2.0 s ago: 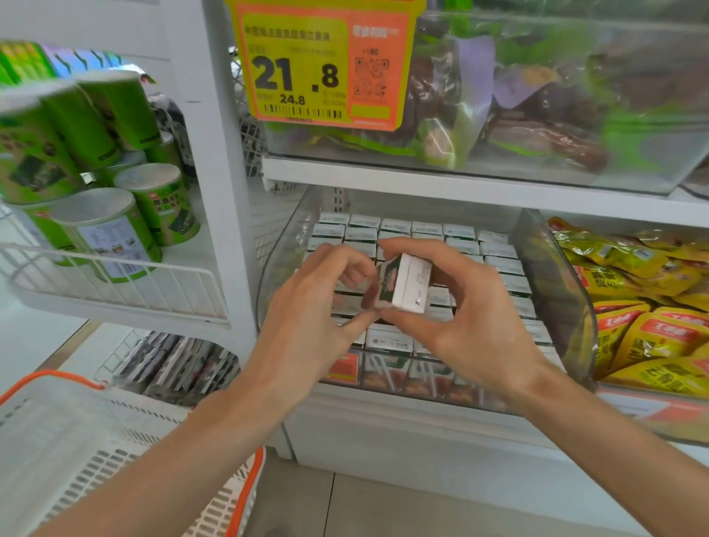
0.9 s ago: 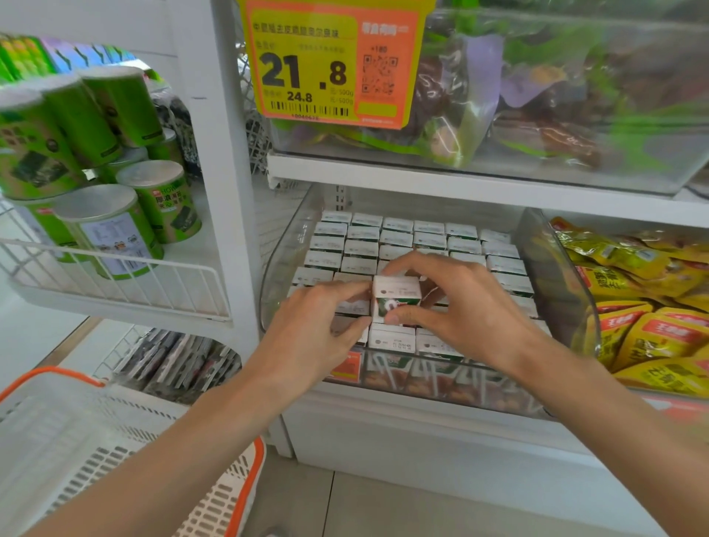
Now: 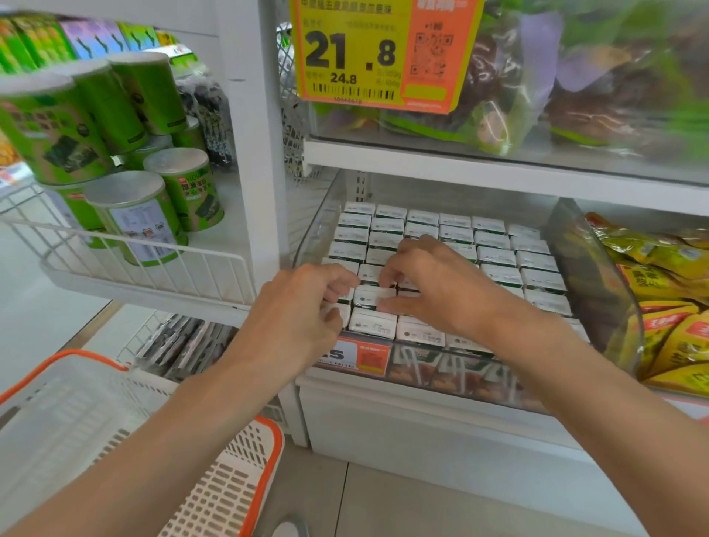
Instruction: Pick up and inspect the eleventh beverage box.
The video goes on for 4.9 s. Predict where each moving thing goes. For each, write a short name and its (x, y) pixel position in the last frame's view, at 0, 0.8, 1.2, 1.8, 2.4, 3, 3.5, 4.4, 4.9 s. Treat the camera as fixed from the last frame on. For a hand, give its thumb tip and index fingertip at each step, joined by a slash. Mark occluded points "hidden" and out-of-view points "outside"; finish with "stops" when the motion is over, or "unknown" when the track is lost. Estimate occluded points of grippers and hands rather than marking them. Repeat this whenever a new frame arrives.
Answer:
small apple juice carton with straw: (373, 297) (418, 277) (466, 293) (459, 293) (448, 297) (458, 289) (444, 305) (455, 291) (460, 292)
left hand: (331, 309)/(360, 277) (397, 264)/(419, 255) (435, 291)/(452, 264) (454, 298)/(459, 284) (435, 303)/(445, 294) (434, 284)/(440, 284) (450, 304)/(454, 284) (460, 324)/(453, 265) (451, 319)/(452, 271)
right hand: (378, 303)/(382, 280) (449, 269)/(452, 238) (499, 292)/(491, 287) (481, 299)/(474, 280) (481, 308)/(472, 301) (476, 307)/(479, 290) (471, 326)/(469, 278) (464, 323)/(467, 272) (470, 322)/(474, 272)

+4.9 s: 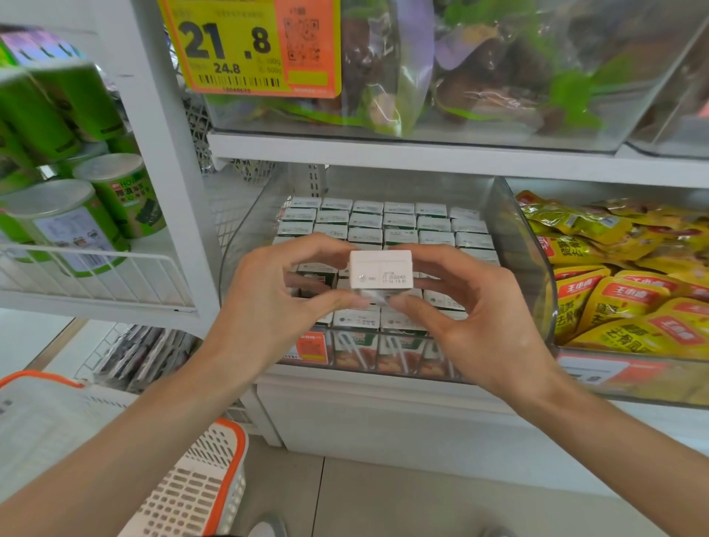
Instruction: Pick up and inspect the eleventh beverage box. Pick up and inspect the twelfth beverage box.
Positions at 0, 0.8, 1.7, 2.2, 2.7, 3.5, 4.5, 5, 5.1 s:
small apple juice carton with straw: (381, 273) (393, 267) (372, 261) (322, 263) (308, 259) (306, 284) (306, 284) hidden hidden
small apple juice carton with straw: hidden hidden hidden hidden (273, 282) (273, 282) (272, 248) (364, 261) (378, 264)
left hand: (369, 299)/(366, 253) (369, 276)/(387, 235) (383, 322)/(359, 213) (315, 296)/(318, 244) (266, 291)/(272, 264) (250, 285)/(262, 268) (264, 252)/(251, 204) (345, 259)/(364, 243) (357, 259)/(377, 246)
right hand: (395, 301)/(394, 252) (408, 264)/(372, 289) (357, 307)/(369, 239) (321, 275)/(328, 239) (308, 251)/(311, 221) (275, 286)/(276, 263) (291, 247)/(290, 228) (392, 272)/(395, 235) (407, 276)/(409, 252)

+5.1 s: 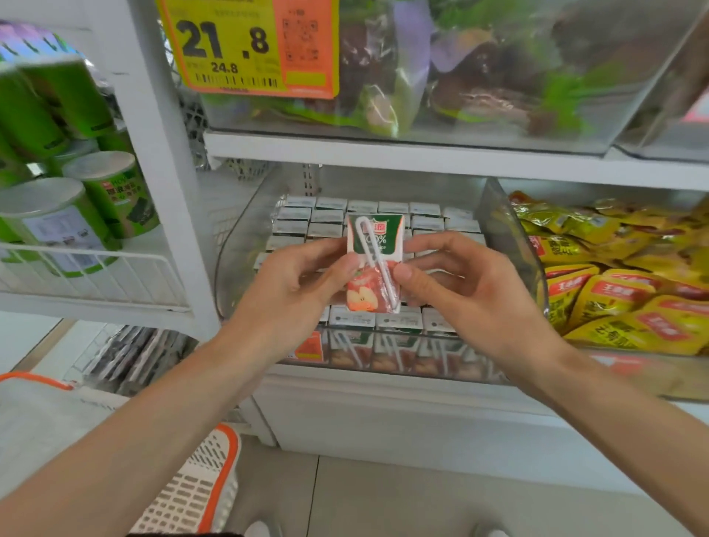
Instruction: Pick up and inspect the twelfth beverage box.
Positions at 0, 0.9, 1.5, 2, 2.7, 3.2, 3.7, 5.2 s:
small apple juice carton with straw: (374, 264) (389, 270) (377, 273) (388, 265) (375, 272) (383, 271) (396, 278) (396, 279)
left hand: (353, 259)/(373, 245) (382, 273)/(389, 258) (369, 273)/(358, 268) (356, 270)/(361, 248) (380, 285)/(369, 256) (382, 285)/(373, 246) (380, 303)/(379, 255) (363, 254)/(391, 229)
right hand: (403, 275)/(404, 251) (401, 278)/(392, 257) (400, 281)/(399, 274) (406, 279)/(402, 262) (383, 308)/(393, 261) (385, 306)/(384, 260) (404, 301)/(390, 253) (413, 251)/(398, 261)

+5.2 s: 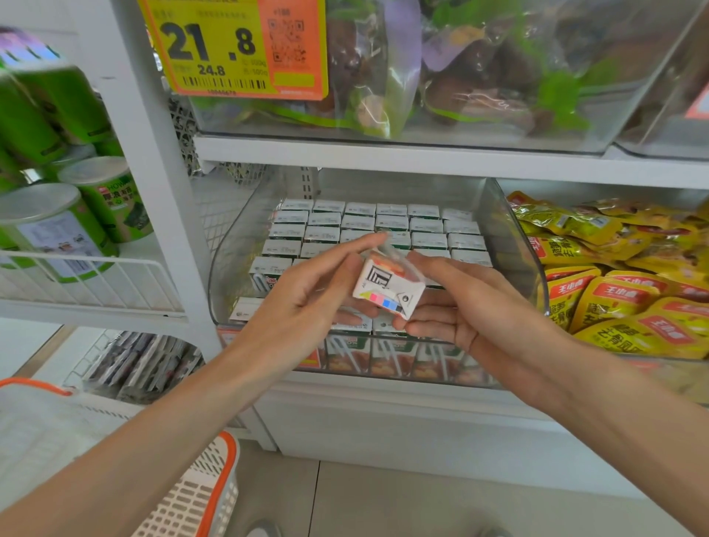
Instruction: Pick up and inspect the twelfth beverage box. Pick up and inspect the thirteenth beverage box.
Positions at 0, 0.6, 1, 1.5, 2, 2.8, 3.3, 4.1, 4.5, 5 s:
small apple juice carton with straw: (390, 283) (377, 277) (334, 258) (231, 259) (244, 288) (256, 289) (256, 289) hidden hidden hidden
small apple juice carton with straw: (270, 266) (270, 266) (270, 266) (270, 266) (270, 266) (270, 265) (284, 251) (369, 289) (361, 278) (368, 280)
left hand: (357, 258)/(385, 232) (357, 303)/(361, 260) (296, 274)/(300, 221) (217, 288)/(222, 270) (220, 289)/(224, 278) (231, 278)/(232, 271) (260, 272)/(249, 204) (337, 284)/(366, 261) (351, 273)/(378, 277) (347, 278)/(358, 264)
right hand: (409, 254)/(395, 265) (393, 299)/(398, 256) (352, 266)/(353, 230) (262, 250)/(261, 218) (274, 285)/(265, 275) (274, 273)/(283, 261) (301, 268)/(302, 236) (395, 289)/(397, 282) (385, 286)/(379, 276) (381, 299)/(380, 275)

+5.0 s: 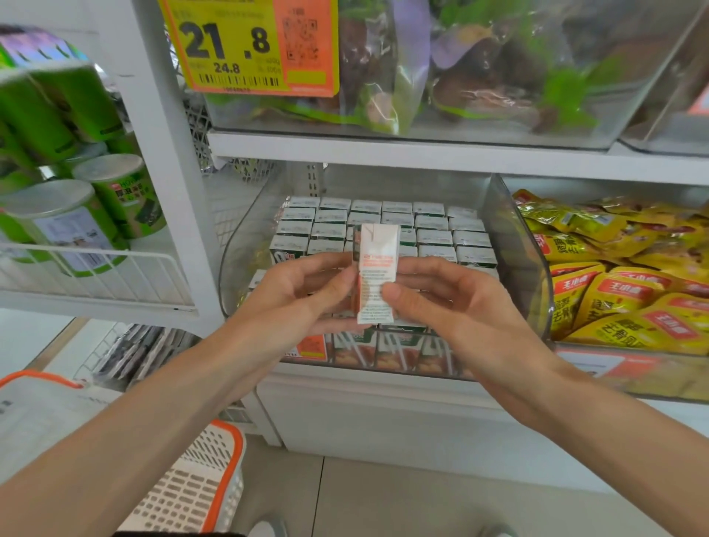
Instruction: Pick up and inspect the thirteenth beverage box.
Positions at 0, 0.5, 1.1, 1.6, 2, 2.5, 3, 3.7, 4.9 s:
small apple juice carton with straw: (376, 273) (368, 273) (374, 269) (368, 273) (378, 277) (388, 280) (379, 271) (395, 290) (320, 260)
left hand: (355, 272)/(365, 258) (358, 270)/(357, 251) (363, 274)/(363, 256) (362, 272)/(362, 246) (379, 294)/(364, 255) (375, 312)/(369, 256) (372, 305)/(367, 254) (359, 274)/(377, 239) (316, 285)/(311, 237)
right hand: (389, 292)/(387, 269) (386, 289)/(392, 272) (399, 281)/(395, 272) (383, 306)/(384, 263) (376, 309)/(378, 268) (399, 307)/(384, 253) (386, 300)/(382, 252) (404, 254)/(394, 240) (322, 278)/(319, 232)

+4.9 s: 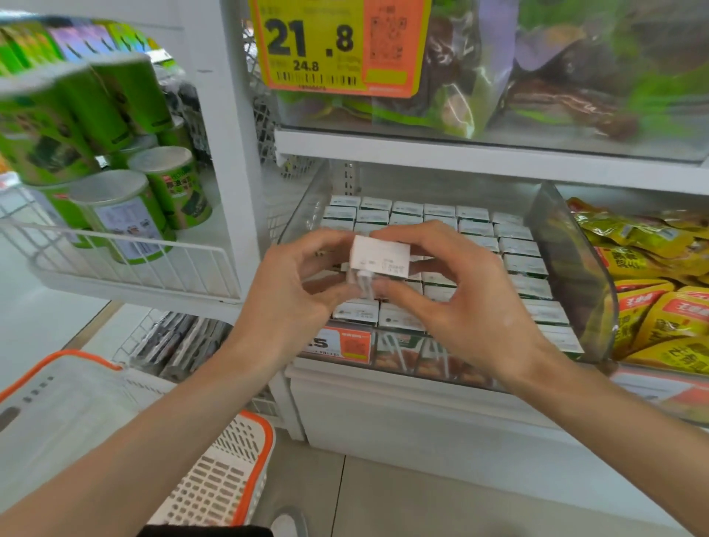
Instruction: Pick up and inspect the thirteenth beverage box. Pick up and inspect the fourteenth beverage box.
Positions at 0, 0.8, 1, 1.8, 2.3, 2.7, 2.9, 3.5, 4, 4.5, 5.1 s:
small apple juice carton with straw: (378, 262) (316, 231) (323, 232) (321, 258) (323, 259) (323, 259) (323, 259) (323, 259) hidden hidden hidden
small apple juice carton with straw: hidden (357, 264) (357, 264) (357, 264) (357, 264) (361, 264) (361, 260) (391, 243) (427, 274) stops
left hand: (368, 287)/(367, 239) (318, 293)/(325, 283) (324, 304)/(333, 288) (354, 331)/(356, 300) (357, 330)/(358, 300) (356, 331)/(358, 303) (356, 330)/(357, 302) (354, 255)/(341, 209) (397, 251)/(418, 251) (409, 274)/(415, 250) (404, 268)/(414, 257)
right hand: (378, 281)/(378, 234) (318, 231)/(316, 198) (322, 231)/(320, 197) (328, 264)/(317, 247) (360, 270)/(368, 255) (366, 273)/(368, 260) (362, 267)/(366, 254) (413, 213)/(413, 200) (456, 255)/(450, 243) (457, 277)/(449, 274) (433, 304)/(436, 272)

